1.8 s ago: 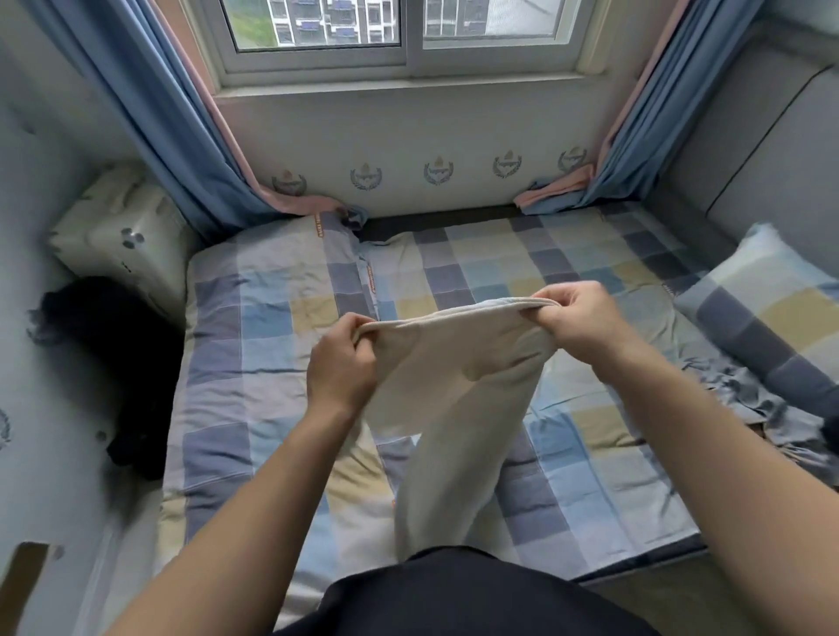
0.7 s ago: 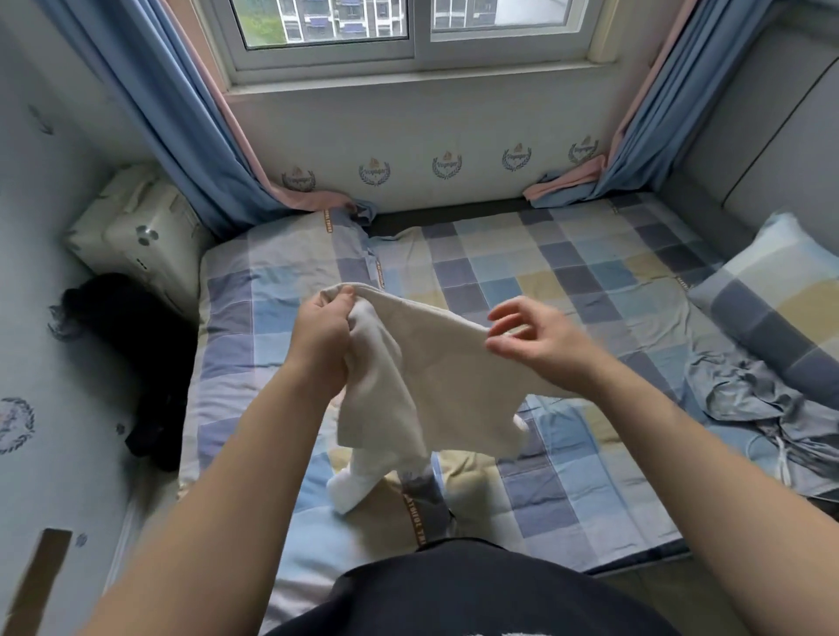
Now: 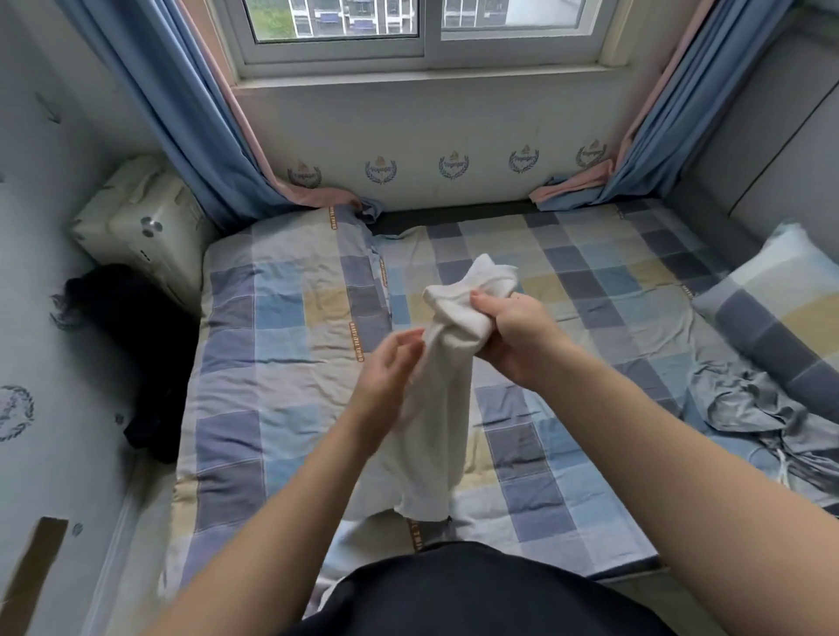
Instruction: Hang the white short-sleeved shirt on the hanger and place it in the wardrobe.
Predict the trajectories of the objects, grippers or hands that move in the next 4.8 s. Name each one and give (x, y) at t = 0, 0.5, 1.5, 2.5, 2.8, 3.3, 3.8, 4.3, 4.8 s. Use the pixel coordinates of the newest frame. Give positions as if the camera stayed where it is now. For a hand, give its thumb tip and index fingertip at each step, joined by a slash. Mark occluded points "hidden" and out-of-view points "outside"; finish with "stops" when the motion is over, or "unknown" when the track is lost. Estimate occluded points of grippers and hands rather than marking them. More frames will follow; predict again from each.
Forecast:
white short-sleeved shirt: (439, 380) (441, 391) (489, 446) outside hidden hidden hidden hidden hidden
left hand: (427, 338)/(431, 334) (398, 361)/(414, 357) (466, 366)/(462, 355) outside unknown
right hand: (470, 296)/(456, 300) (468, 323)/(470, 312) (460, 355)/(468, 357) unknown

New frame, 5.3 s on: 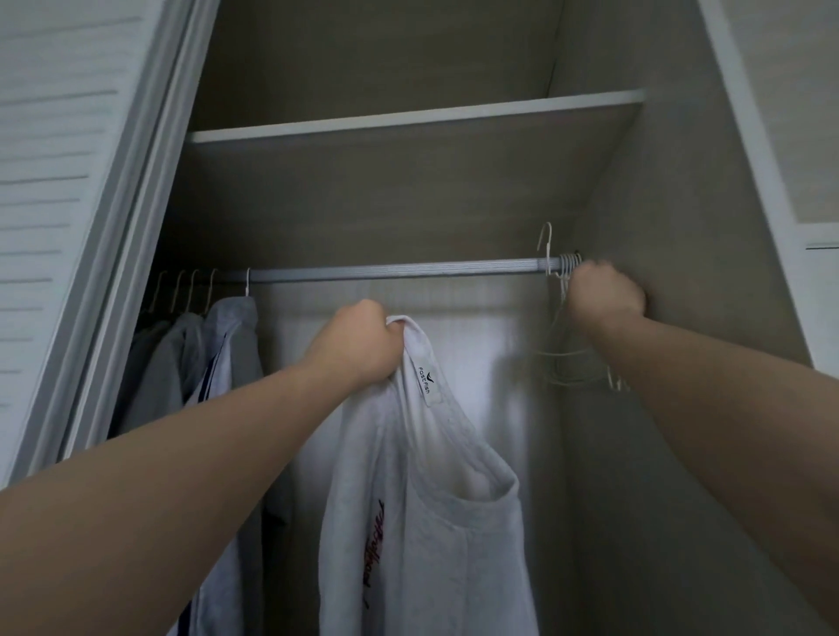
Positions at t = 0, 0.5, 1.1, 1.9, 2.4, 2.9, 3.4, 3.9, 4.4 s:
white short-sleeved shirt: (426, 525) (454, 577) outside hidden hidden hidden hidden hidden hidden
left hand: (393, 317)/(378, 343) (427, 318)/(416, 347) (594, 343)/(569, 438) unknown
right hand: (593, 283)/(590, 278) (620, 321)/(591, 325) unknown

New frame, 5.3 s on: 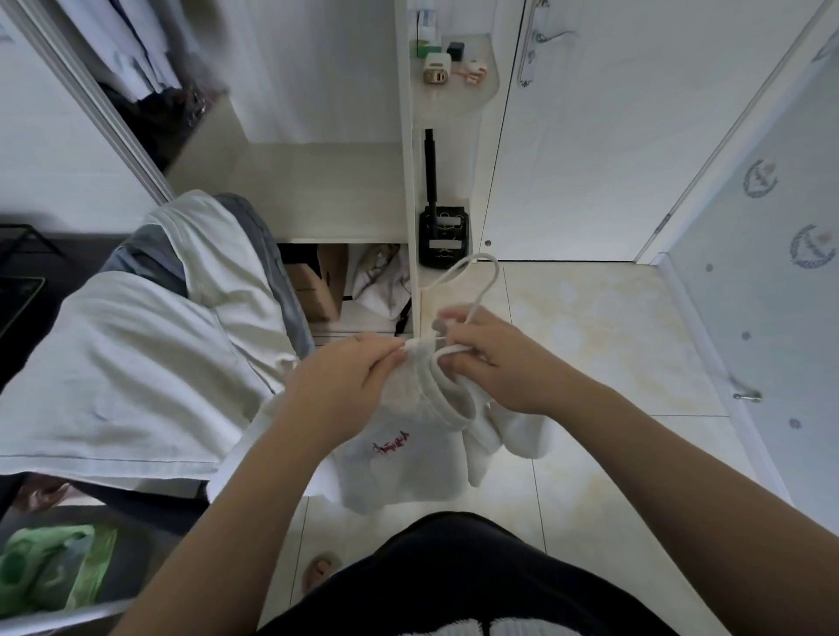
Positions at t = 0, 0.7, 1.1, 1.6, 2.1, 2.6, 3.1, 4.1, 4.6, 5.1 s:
white short-sleeved shirt: (413, 439) (458, 421) (458, 410) (454, 415) (460, 424) (422, 389) (436, 393) (442, 300) outside outside
white wire hanger: (461, 334) (478, 331) (495, 318) (503, 324) (450, 313) (419, 282) (420, 269) (378, 34) outside outside
left hand: (396, 346)/(408, 346) (361, 317)/(371, 331) (333, 334)/(336, 321) (297, 291)/(294, 322) (360, 317)/(363, 319) (327, 296)/(335, 290) (322, 289)/(330, 281) (275, 57)/(294, 72) outside outside
right hand: (438, 354)/(445, 362) (466, 327)/(480, 353) (491, 299)/(545, 326) (501, 315)/(557, 345) (483, 335)/(479, 333) (544, 351)/(553, 357) (554, 304)/(542, 322) (520, 109)/(502, 122) outside outside

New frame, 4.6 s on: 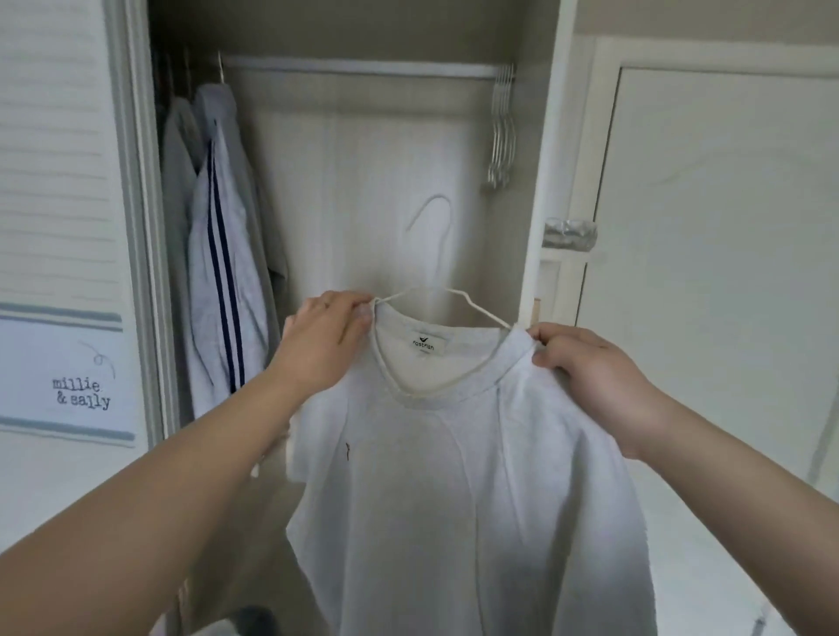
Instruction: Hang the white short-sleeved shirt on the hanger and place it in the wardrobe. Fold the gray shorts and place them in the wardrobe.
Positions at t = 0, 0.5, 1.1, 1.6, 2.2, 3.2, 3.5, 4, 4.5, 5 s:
white short-sleeved shirt: (459, 505) (385, 314) (329, 242) (334, 227) (282, 241) (242, 238) (242, 235) hidden hidden hidden
white wire hanger: (439, 295) (374, 149) (368, 102) (358, 99) (326, 111) (236, 106) (235, 98) hidden hidden hidden
left hand: (364, 311)/(369, 300) (366, 199)/(353, 204) (299, 187)/(295, 187) (311, 183)/(305, 182) (245, 196)/(239, 195) (206, 193)/(204, 193) (170, 192)/(162, 173) outside unknown
right hand: (542, 365)/(514, 366) (401, 175)/(395, 178) (365, 114)/(360, 117) (362, 117)/(358, 121) (298, 140)/(307, 157) (221, 129)/(235, 124) (195, 130)/(197, 96) outside unknown

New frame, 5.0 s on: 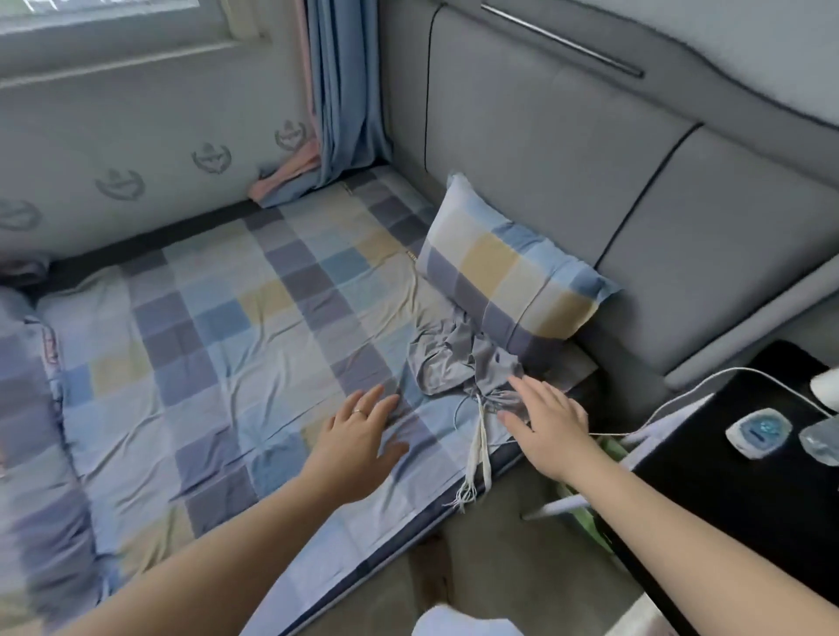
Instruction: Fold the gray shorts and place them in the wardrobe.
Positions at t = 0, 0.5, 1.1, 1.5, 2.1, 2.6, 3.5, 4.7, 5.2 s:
gray drawstring shorts: (461, 361) (461, 361) (462, 363) (460, 351) (391, 370) (226, 445) (45, 528) (67, 454) (74, 401)
left hand: (407, 438)/(395, 391) (440, 435)/(438, 413) (468, 394)/(471, 383) (473, 384)/(470, 389) (376, 358)/(381, 349) (167, 423)/(207, 415) outside (47, 411)/(27, 391) outside
right hand: (502, 408)/(507, 375) (487, 410)/(496, 395) (486, 401)/(487, 391) (494, 367)/(484, 368) (400, 366)/(396, 359) (259, 394)/(240, 369) (187, 406)/(169, 416) (26, 325)/(4, 337) (189, 259)/(180, 270)

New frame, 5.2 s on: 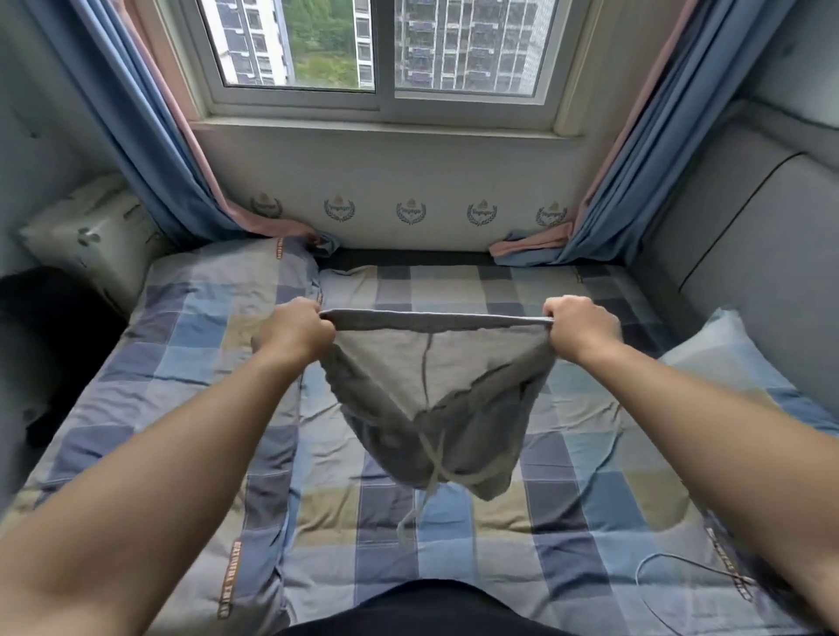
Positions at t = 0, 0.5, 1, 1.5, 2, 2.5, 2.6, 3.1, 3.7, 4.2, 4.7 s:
gray drawstring shorts: (435, 393) (406, 405) (408, 444) (418, 436) (404, 430) (412, 410) (417, 412) (408, 448) (409, 449) (411, 469) (487, 367)
left hand: (315, 329)/(320, 331) (280, 360)/(292, 349) (287, 366)/(301, 351) (267, 411)/(275, 409) (273, 360)/(274, 350) (268, 344)/(275, 358) (282, 358)/(288, 368) (412, 361)/(411, 351) (402, 393)/(406, 375) (373, 403)/(387, 390) (429, 323)/(443, 315)
right hand: (565, 323)/(550, 327) (544, 359)/(518, 361) (520, 366)/(529, 368) (579, 367)/(565, 374) (540, 359)/(532, 344) (538, 345)/(548, 355) (529, 345)/(539, 355) (437, 361)/(423, 359) (447, 433)/(432, 354) (485, 461)/(484, 457) (549, 338)/(551, 331)

